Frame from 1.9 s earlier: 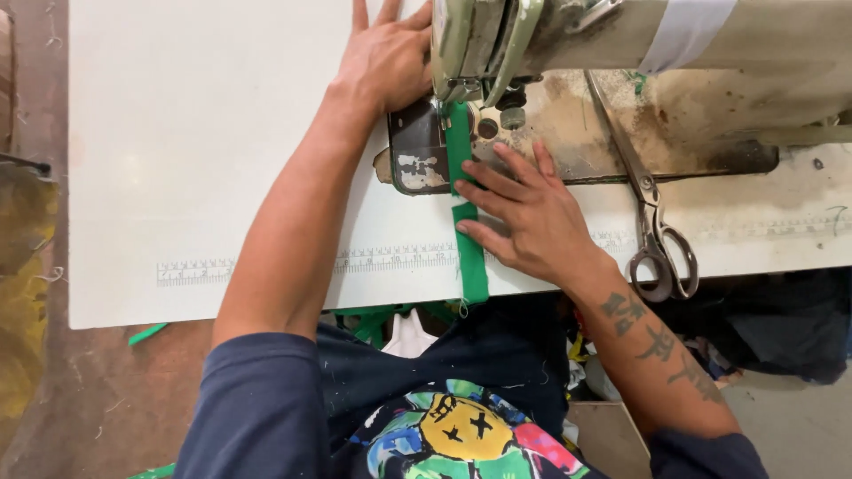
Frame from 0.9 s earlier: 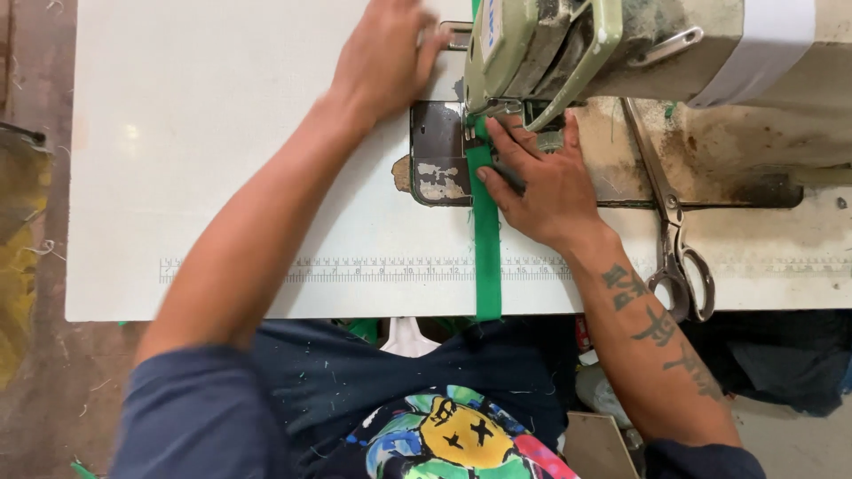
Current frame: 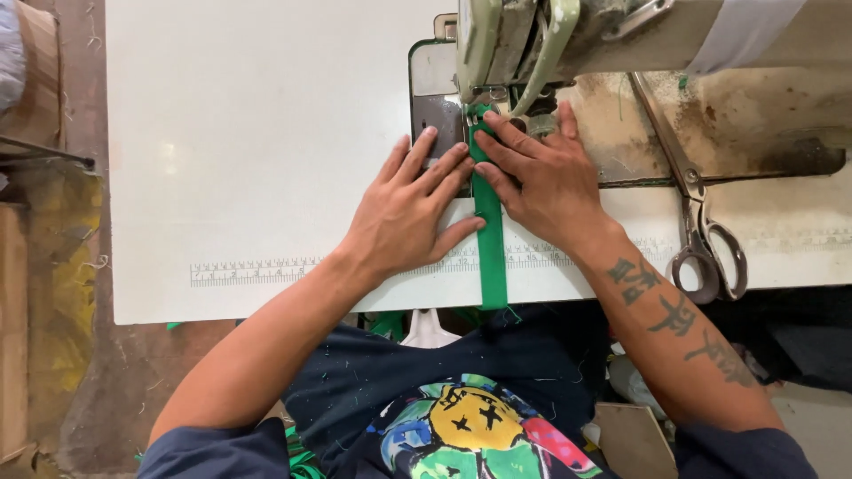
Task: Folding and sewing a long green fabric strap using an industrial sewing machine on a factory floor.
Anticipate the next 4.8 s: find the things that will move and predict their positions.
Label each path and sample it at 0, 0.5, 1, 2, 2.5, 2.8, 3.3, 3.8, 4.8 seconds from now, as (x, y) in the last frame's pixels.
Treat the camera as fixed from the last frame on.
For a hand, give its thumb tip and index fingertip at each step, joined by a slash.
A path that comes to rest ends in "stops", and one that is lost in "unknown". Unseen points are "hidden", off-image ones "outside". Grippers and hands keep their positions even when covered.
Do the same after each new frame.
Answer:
large metal scissors: (691, 186) (691, 186) (691, 186) (691, 186) (691, 186) (691, 186) (683, 185) (657, 221) (727, 199)
green fabric strap: hidden hidden hidden hidden hidden (305, 125) (283, 152) (282, 221) hidden
left hand: (485, 222)/(473, 164) (484, 227)/(481, 187) (490, 238)/(489, 180) (484, 46)/(470, 43) unknown

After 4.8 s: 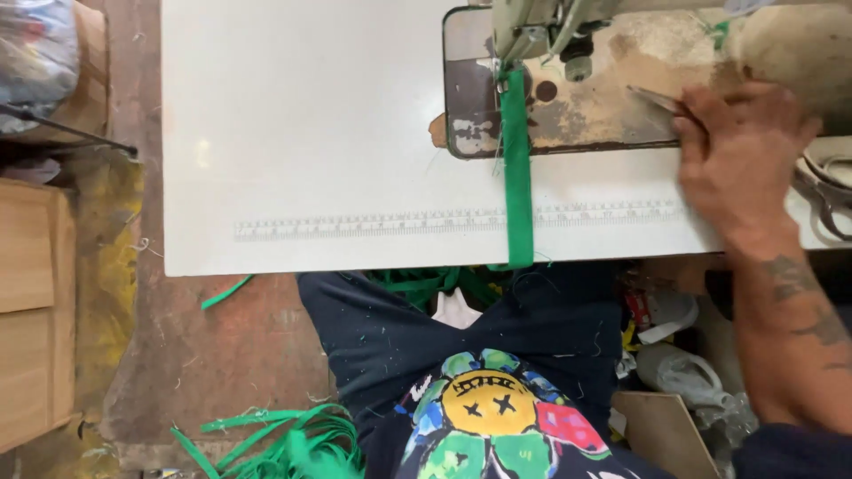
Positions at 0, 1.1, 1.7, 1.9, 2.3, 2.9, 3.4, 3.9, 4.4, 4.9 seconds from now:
green fabric strap: (518, 176) (517, 177) (520, 175) (520, 175) (520, 174) (518, 175) (519, 174) (518, 174) (518, 175) (518, 211)
right hand: (664, 122)/(680, 99) (507, 203)/(506, 133) (512, 197)/(508, 145) (512, 197)/(507, 144) (510, 196)/(504, 145) (508, 198)/(502, 144) (509, 196)/(505, 142) (511, 196)/(506, 141) (516, 192)/(512, 135) (502, 308)/(495, 305)

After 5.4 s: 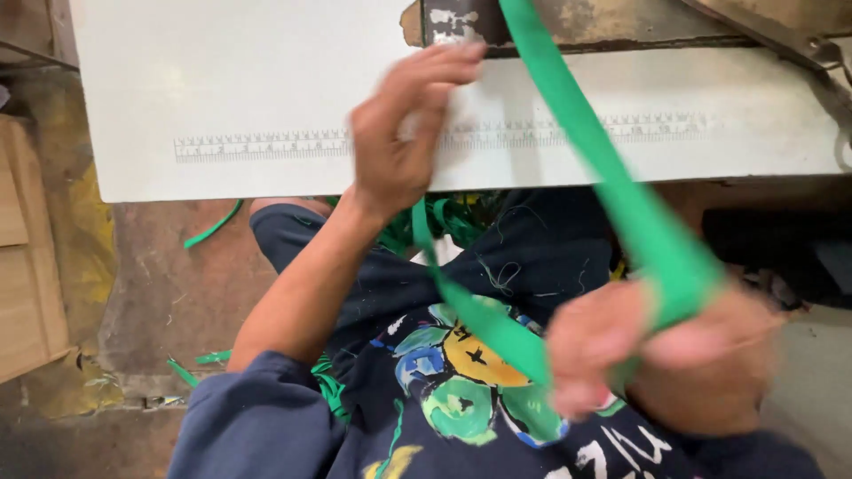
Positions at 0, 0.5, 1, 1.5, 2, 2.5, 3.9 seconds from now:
green fabric strap: (626, 206) (513, 156) (515, 95) (519, 85) (517, 85) (518, 85) (519, 76)
left hand: (456, 111)/(480, 87) (447, 238)/(443, 227) (507, 164)/(516, 119) (505, 162)/(522, 114) (505, 162)/(526, 112) (504, 162)/(528, 111) (505, 161)/(523, 105)
right hand: (607, 322)/(554, 334) (509, 291)/(521, 286) (499, 148)/(502, 77) (503, 139)/(498, 76) (503, 140)/(496, 77) (504, 138)/(496, 76) (505, 132)/(496, 74)

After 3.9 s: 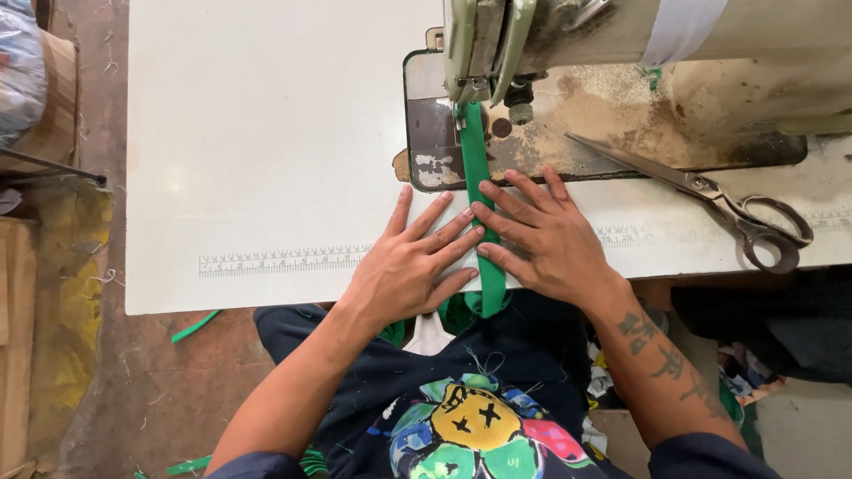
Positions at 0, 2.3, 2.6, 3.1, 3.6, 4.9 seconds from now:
green fabric strap: (483, 213) hidden (451, 9) (451, 9) (451, 9) hidden
right hand: (477, 248)/(466, 207) (467, 176)/(464, 144) (473, 178)/(468, 142) (476, 175)/(465, 137) (479, 169)/(470, 132) (481, 247)/(467, 200)

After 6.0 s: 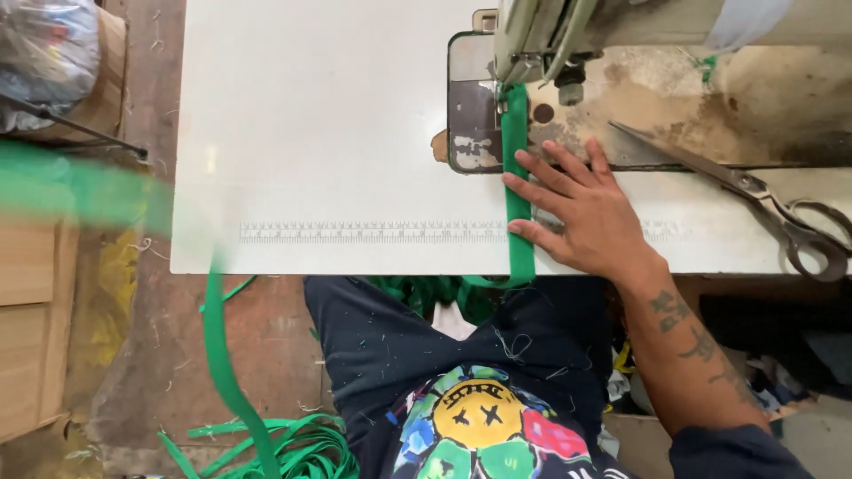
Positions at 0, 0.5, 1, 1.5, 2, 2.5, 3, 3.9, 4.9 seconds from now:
right hand: (515, 226)/(504, 174) (515, 245)/(513, 188) (513, 239)/(509, 190) stops

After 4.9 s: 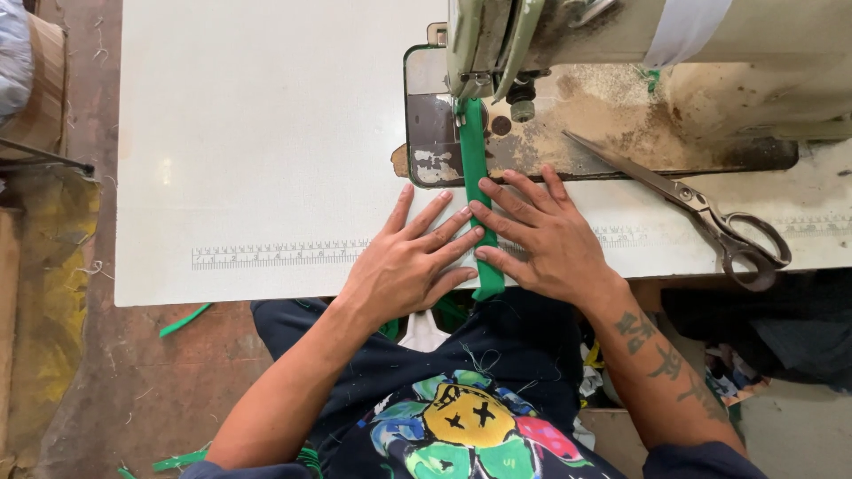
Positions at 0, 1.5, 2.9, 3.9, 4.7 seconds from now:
green fabric strap: (481, 204) (479, 206) (459, 17) hidden hidden
left hand: (481, 275)/(489, 231) (477, 271)/(488, 229) (438, 43)/outside (486, 208)/(470, 159) (481, 198)/(473, 151)
right hand: (473, 252)/(465, 205) (474, 249)/(464, 205) (472, 180)/(472, 112) (480, 170)/(474, 133) (476, 164)/(470, 123)

